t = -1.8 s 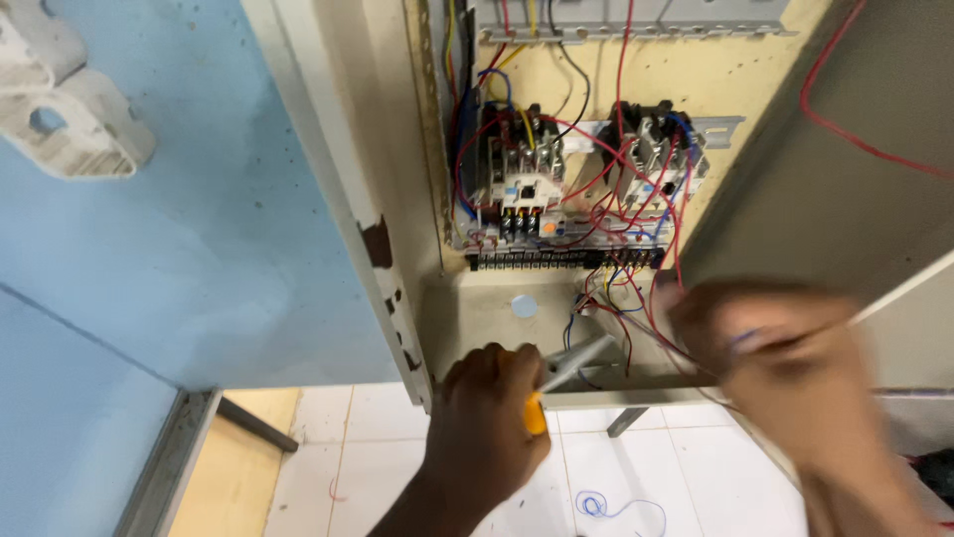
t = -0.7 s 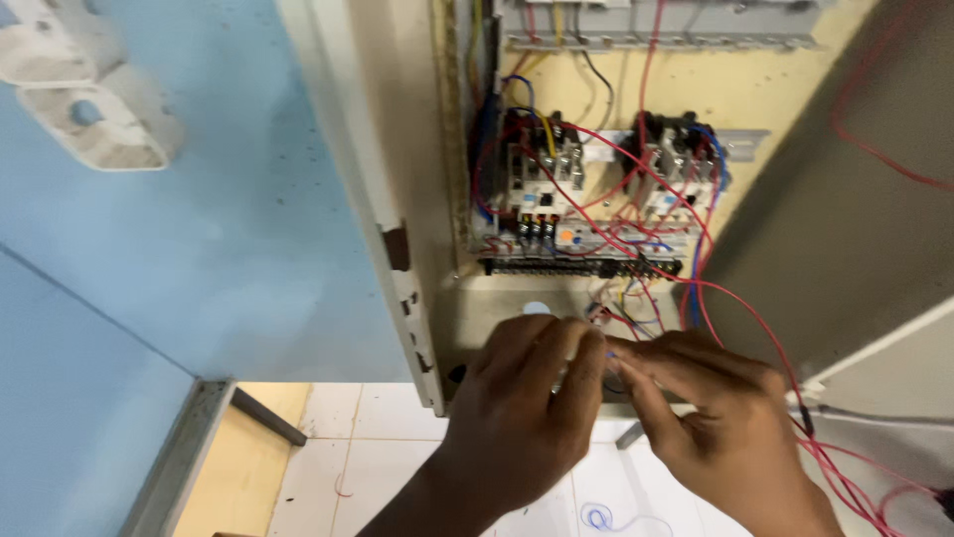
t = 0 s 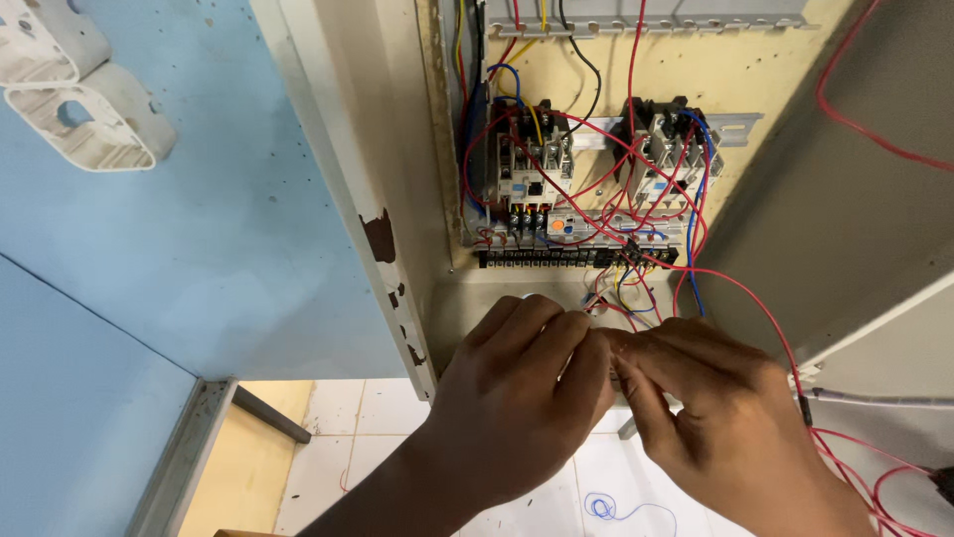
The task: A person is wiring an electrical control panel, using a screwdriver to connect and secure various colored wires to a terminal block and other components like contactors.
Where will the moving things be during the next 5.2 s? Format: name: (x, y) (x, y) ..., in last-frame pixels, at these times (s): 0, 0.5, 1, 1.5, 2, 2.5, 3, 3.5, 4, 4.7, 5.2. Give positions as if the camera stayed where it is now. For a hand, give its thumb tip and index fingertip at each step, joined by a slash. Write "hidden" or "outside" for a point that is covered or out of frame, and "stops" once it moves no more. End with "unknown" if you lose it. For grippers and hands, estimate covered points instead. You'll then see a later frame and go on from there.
yellow-handled needle-nose pliers: hidden hidden hidden hidden hidden (538, 357) (549, 381) (570, 383) (575, 374) (577, 372) (566, 394)
long blue wire: (693, 272) (690, 274) (692, 263) (687, 265) (683, 243) (689, 248) (685, 239) (677, 248) (674, 239) (672, 246) (686, 229)
left hand: (604, 343)/(578, 381) (573, 333)/(545, 362) (585, 323)/(568, 358) (561, 303)/(541, 346) (609, 318)/(626, 314) (543, 392)/(539, 348) (572, 433)/(558, 346) (549, 415)/(585, 323) (552, 410)/(582, 311) (553, 408)/(576, 335) (539, 417)/(584, 360)
right hand: (625, 362)/(601, 359) (613, 362)/(618, 372) (624, 354)/(609, 348) (622, 364)/(593, 352) (641, 341)/(630, 365) (648, 335)/(632, 348) (644, 307)/(626, 307) (648, 321)/(655, 314) (644, 319)/(658, 311) (644, 316)/(657, 307) (612, 345)/(689, 373)

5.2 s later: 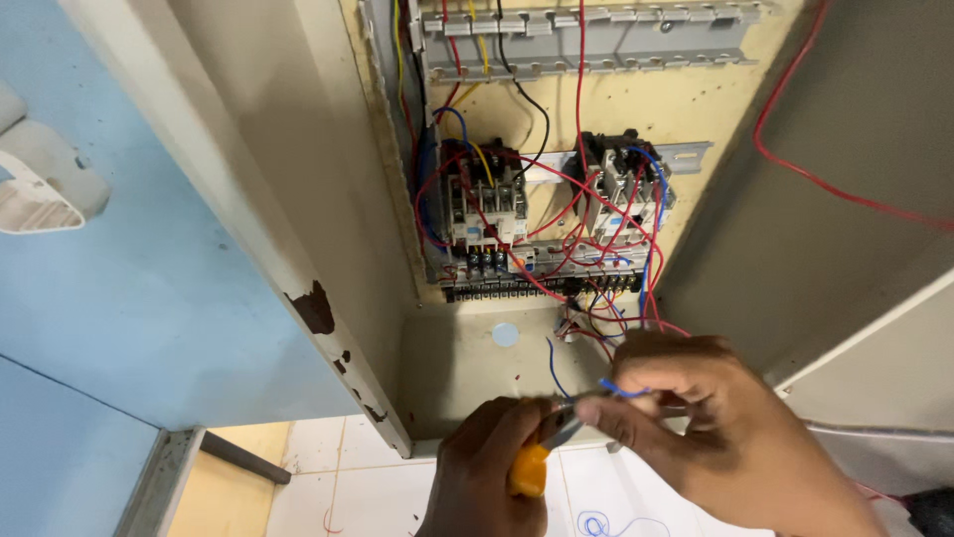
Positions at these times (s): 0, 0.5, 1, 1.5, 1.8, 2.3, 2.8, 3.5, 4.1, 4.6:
yellow-handled needle-nose pliers: (538, 450) (501, 406) (502, 397) (528, 402) stops
long blue wire: (647, 276) (639, 277) (642, 269) (640, 302) (646, 302) (656, 306) (656, 292) (651, 294) stops
left hand: (513, 475)/(555, 413) (516, 440)/(502, 403) (529, 422)/(495, 397) (550, 430)/(542, 413) (546, 431)/(540, 433) (537, 425)/(525, 451) (562, 399)/(535, 423) (548, 391)/(526, 417) (538, 403)/(518, 456) (547, 397)/(506, 449)
right hand: (581, 402)/(661, 430) (643, 368)/(640, 406) (629, 369)/(619, 398) (558, 436)/(547, 429) (565, 446)/(560, 441) (567, 449)/(581, 463) (575, 416)/(572, 421) (578, 406)/(601, 443) (577, 418)/(591, 443) (583, 420)/(586, 434)

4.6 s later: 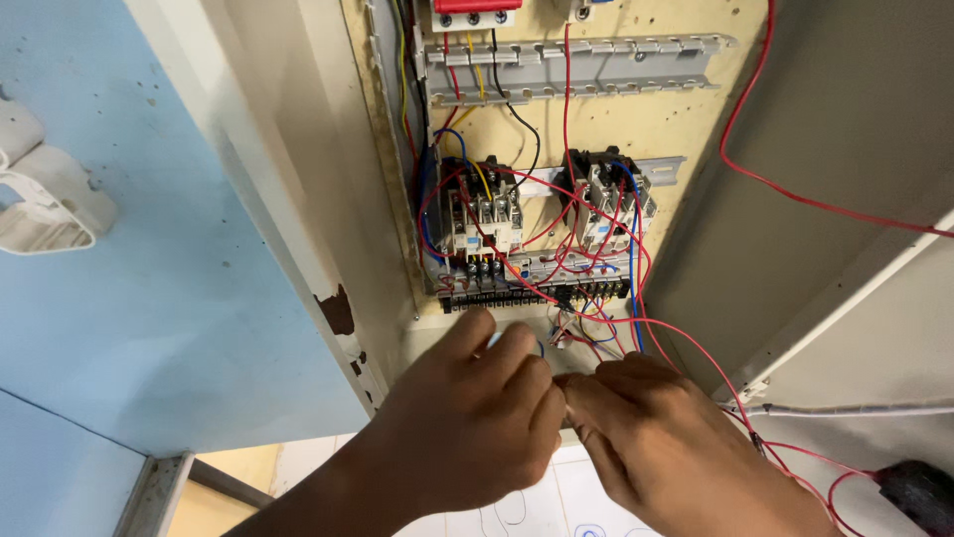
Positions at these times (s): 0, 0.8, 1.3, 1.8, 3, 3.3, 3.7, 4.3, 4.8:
long blue wire: (632, 291) (635, 289) (628, 291) (626, 297) (623, 312) (611, 298) (623, 274) (634, 264) (700, 237)
left hand: (546, 386)/(511, 437) (520, 390)/(505, 420) (537, 390)/(499, 421) (540, 381)/(537, 390) (540, 427)/(518, 438) (514, 399)/(520, 428) (549, 359)/(548, 384) (571, 369)/(576, 363) (557, 378)/(557, 385)
right hand: (578, 412)/(581, 425) (577, 407)/(569, 403) (555, 417)/(581, 435) (596, 408)/(559, 376) (660, 394)/(654, 356) (675, 349)/(667, 315) (589, 426)/(576, 422) (589, 348)/(583, 356) (633, 297)/(629, 302)

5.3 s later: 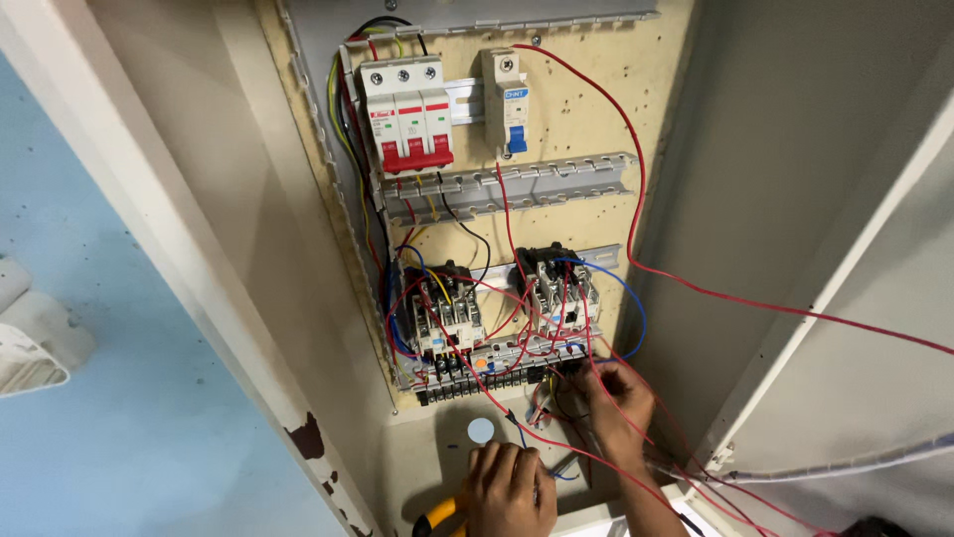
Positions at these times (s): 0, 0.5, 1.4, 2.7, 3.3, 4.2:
long blue wire: (639, 303) (630, 311) (642, 311) (635, 294) (612, 292) (612, 290)
clear-handled screwdriver: (563, 464) (563, 464) (551, 473) (551, 433) stops
left hand: (534, 461)/(531, 473) (542, 483)/(541, 488) (544, 498)/(526, 487) (537, 447)/(546, 455) stops
right hand: (589, 372)/(588, 374) (590, 372)/(586, 368) (598, 367)/(596, 365) (602, 357)/(618, 350) (589, 356)/(590, 374) (599, 353)/(612, 350)

